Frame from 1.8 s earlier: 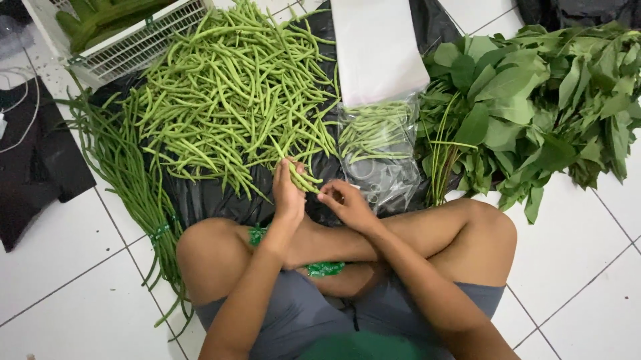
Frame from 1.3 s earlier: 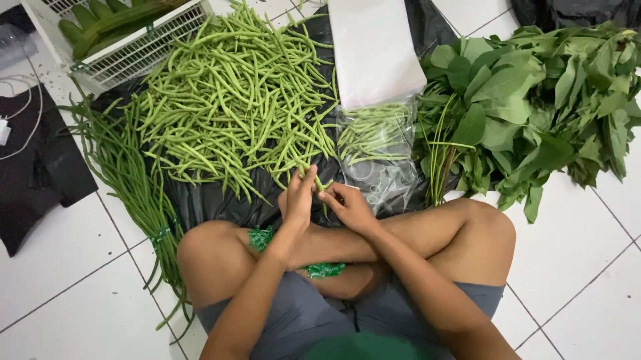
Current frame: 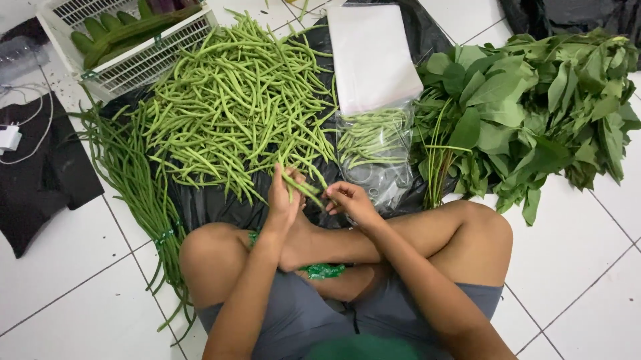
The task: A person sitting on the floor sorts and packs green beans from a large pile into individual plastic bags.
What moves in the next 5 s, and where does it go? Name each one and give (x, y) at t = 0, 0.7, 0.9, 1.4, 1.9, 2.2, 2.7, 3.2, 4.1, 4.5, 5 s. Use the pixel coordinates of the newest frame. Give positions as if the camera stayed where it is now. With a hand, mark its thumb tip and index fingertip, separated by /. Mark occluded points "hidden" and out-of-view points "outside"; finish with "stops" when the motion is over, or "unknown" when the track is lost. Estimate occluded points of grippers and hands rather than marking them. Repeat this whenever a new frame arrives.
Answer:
clear plastic bag of green beans: (375, 153) (375, 153) (375, 153) (375, 153) (375, 153) (375, 153) (376, 158) (380, 162) (383, 165) (383, 168) (377, 156)
small bunch of green beans: (301, 187) (307, 187) (305, 191) (322, 195) (343, 174) (399, 165) (381, 189) (384, 182) (419, 169) (418, 174) (436, 164)
left hand: (275, 165)/(289, 174) (297, 167)/(298, 171) (307, 170)/(308, 176) (327, 172)/(333, 184) (353, 182)/(349, 180) (368, 220)/(363, 198) (350, 196)/(349, 196) (355, 188)/(352, 192) (354, 201)/(359, 195) (355, 201)/(360, 183) (346, 183)/(351, 162)
right hand: (329, 191)/(326, 193) (326, 196)/(323, 187) (318, 207)/(319, 204) (319, 210)/(321, 201) (349, 199)/(342, 197) (385, 181)/(388, 181) (379, 218)/(390, 192) (375, 203)/(393, 181) (426, 187)/(428, 181) (423, 192)/(423, 186) (421, 172)/(417, 181)

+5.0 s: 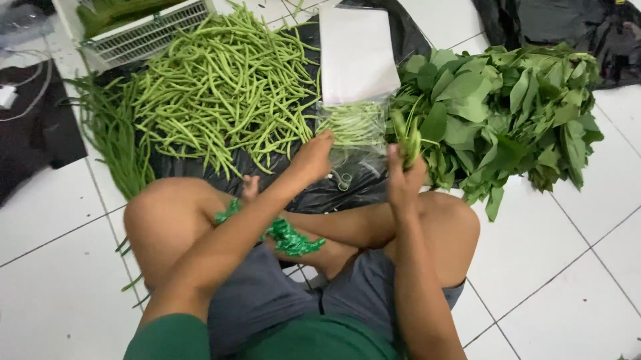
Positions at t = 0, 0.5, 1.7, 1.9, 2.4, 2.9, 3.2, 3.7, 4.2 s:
clear plastic bag of green beans: (357, 135) (342, 100) (345, 119) (342, 118) (339, 146) (328, 163) stops
small bunch of green beans: (408, 140) (330, 137) (364, 144) (362, 140) hidden hidden hidden hidden hidden
small bunch of green beans: hidden hidden hidden hidden hidden hidden hidden (244, 142) (268, 119)
left hand: (323, 159)/(331, 139) (318, 153)/(326, 118) (312, 152)/(318, 115) (314, 145)/(327, 111) (309, 165)/(332, 143) (257, 140)/(238, 148) (270, 157)/(253, 154) (260, 148)/(244, 135) (266, 123)/(267, 130)
right hand: (392, 147)/(389, 157) (328, 119)/(319, 118) (364, 147)/(366, 143) (358, 146)/(362, 139) (362, 162)/(386, 145) (294, 207)/(301, 203) (267, 170)/(270, 165) (289, 182)/(290, 179) (286, 167)/(291, 165)

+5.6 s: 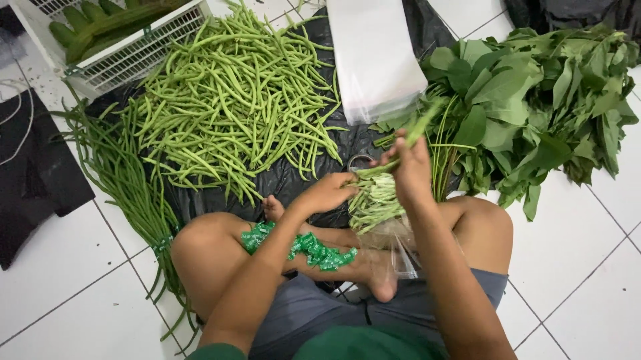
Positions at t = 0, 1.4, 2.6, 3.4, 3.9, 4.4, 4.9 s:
clear plastic bag of green beans: (381, 207) (392, 221) (401, 212) (398, 206) (396, 202) stops
small bunch of green beans: (411, 140) (399, 181) (408, 311) (389, 256) (389, 233) (388, 228) (393, 230)
left hand: (353, 190)/(358, 191) (364, 163)/(368, 163) (369, 246)/(382, 237) (366, 233)/(400, 212) stops
right hand: (401, 137)/(397, 128) (383, 183)/(386, 183) (391, 300)/(393, 291) (396, 261)/(392, 247) (391, 240)/(402, 212) (393, 235)/(399, 230) (378, 244)/(385, 228)

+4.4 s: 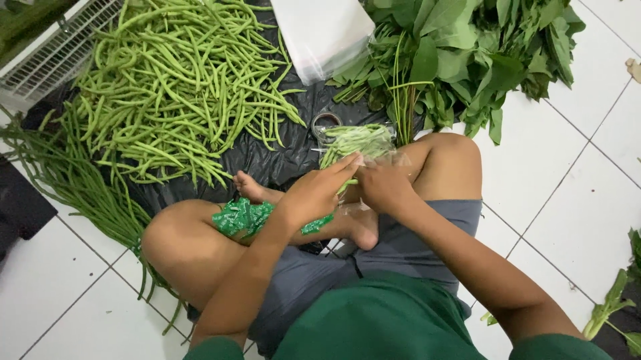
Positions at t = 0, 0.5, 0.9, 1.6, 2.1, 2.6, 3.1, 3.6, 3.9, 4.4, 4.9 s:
clear plastic bag of green beans: (362, 152) (364, 150) (365, 150) (367, 159) (386, 151) (371, 173) (387, 141) (398, 154) (380, 142) stops
small bunch of green beans: (357, 180) (360, 180) (364, 180) (374, 179) (396, 160) hidden hidden hidden hidden hidden hidden
left hand: (334, 192)/(362, 158) (333, 190)/(361, 157) (340, 188)/(369, 157) (340, 178)/(359, 171) (360, 148)/(377, 138) (361, 166)/(371, 169) (375, 135)/(383, 146) (374, 153)/(380, 146) (256, 112)/(253, 108) (244, 123)/(224, 116) (245, 122)/(224, 113)
right hand: (363, 185)/(368, 180) (349, 197)/(353, 180) (353, 190)/(361, 168) (403, 184)/(425, 168) (455, 122)/(459, 113) (455, 134)/(458, 126) (477, 98)/(486, 96) (481, 132)/(488, 127) (436, 132)/(437, 118) (268, 113)/(273, 103) (260, 115)/(276, 95)

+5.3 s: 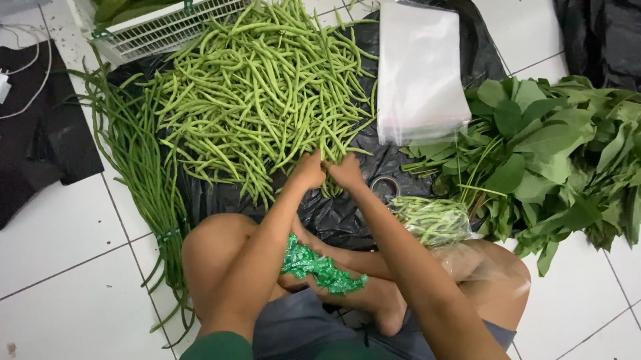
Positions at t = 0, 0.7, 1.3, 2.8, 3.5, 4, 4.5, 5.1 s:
large handful of green beans: (332, 170) (341, 181) (360, 194) (337, 205) (353, 192) (343, 195) (336, 192) (325, 186)
left hand: (318, 171)/(314, 152) (320, 168)/(320, 160) (347, 152)/(353, 174) (310, 146)/(303, 143) (360, 170)/(353, 161) (337, 164)/(335, 166) (341, 159)/(345, 171) (329, 157)/(324, 155)
right hand: (326, 164)/(346, 159) (329, 181)/(341, 182) (356, 207)/(353, 191) (333, 219)/(341, 234) (349, 202)/(349, 210) (345, 197)/(338, 203) (347, 203)/(338, 202) (343, 218)/(341, 216)

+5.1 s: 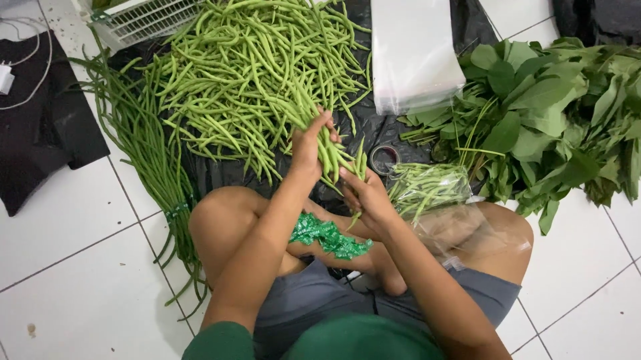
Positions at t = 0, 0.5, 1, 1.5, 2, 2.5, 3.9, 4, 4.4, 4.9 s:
clear plastic bag of green beans: (437, 200) (437, 200) (437, 200) (437, 200) (437, 200) (437, 200) (479, 210) (481, 211) (475, 206) (468, 203)
large handful of green beans: (324, 143) (324, 140) (356, 148) (353, 150) (353, 151) (366, 152) (522, 281) (527, 292) (530, 313) (500, 288)
left hand: (326, 114)/(322, 114) (336, 119)/(327, 126) (368, 138)/(360, 150) (367, 138)/(363, 145) (363, 137)/(362, 143) (379, 148)/(374, 142) (479, 257)/(484, 250) (496, 275)/(496, 265) (491, 241)/(478, 243) (457, 236)/(457, 235)
right hand: (344, 172)/(342, 171) (352, 167)/(352, 172) (392, 146)/(386, 148) (377, 143)/(375, 136) (389, 140)/(383, 134) (381, 145)/(378, 139) (519, 278)/(508, 258) (523, 289)/(512, 268) (529, 315)/(518, 301) (501, 282)/(481, 266)

